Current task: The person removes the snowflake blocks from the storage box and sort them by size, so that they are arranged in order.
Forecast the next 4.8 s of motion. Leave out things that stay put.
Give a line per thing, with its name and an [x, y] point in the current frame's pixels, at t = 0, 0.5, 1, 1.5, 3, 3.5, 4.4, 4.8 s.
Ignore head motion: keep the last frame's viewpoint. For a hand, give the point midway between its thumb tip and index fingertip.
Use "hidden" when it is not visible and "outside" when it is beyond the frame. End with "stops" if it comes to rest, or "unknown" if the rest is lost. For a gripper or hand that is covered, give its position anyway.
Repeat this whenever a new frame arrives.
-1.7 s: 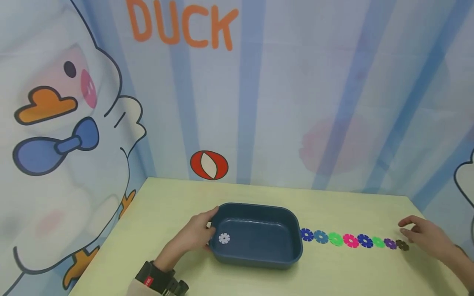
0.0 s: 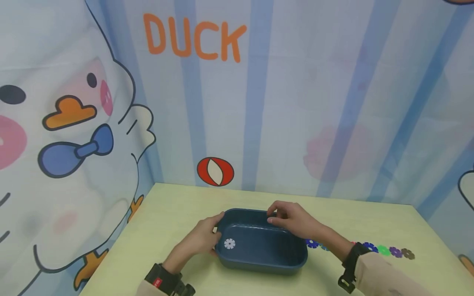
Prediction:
white snowflake block: [230, 243] [230, 243] [230, 243] [229, 246] [265, 228] [283, 222] [315, 222] [332, 225]
right hand: [265, 213] [244, 224] [231, 235] [229, 240] [261, 222] [278, 216] [307, 216] [321, 218]

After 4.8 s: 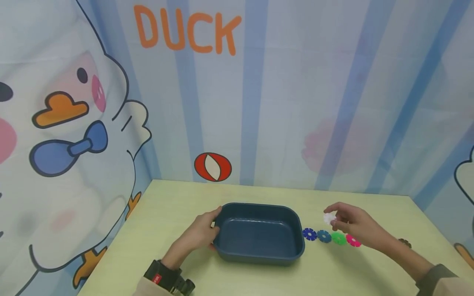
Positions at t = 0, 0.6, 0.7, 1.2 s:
white snowflake block: [330, 218] [362, 221] [368, 222] hidden
right hand: [319, 212] [349, 215] [354, 215] unknown

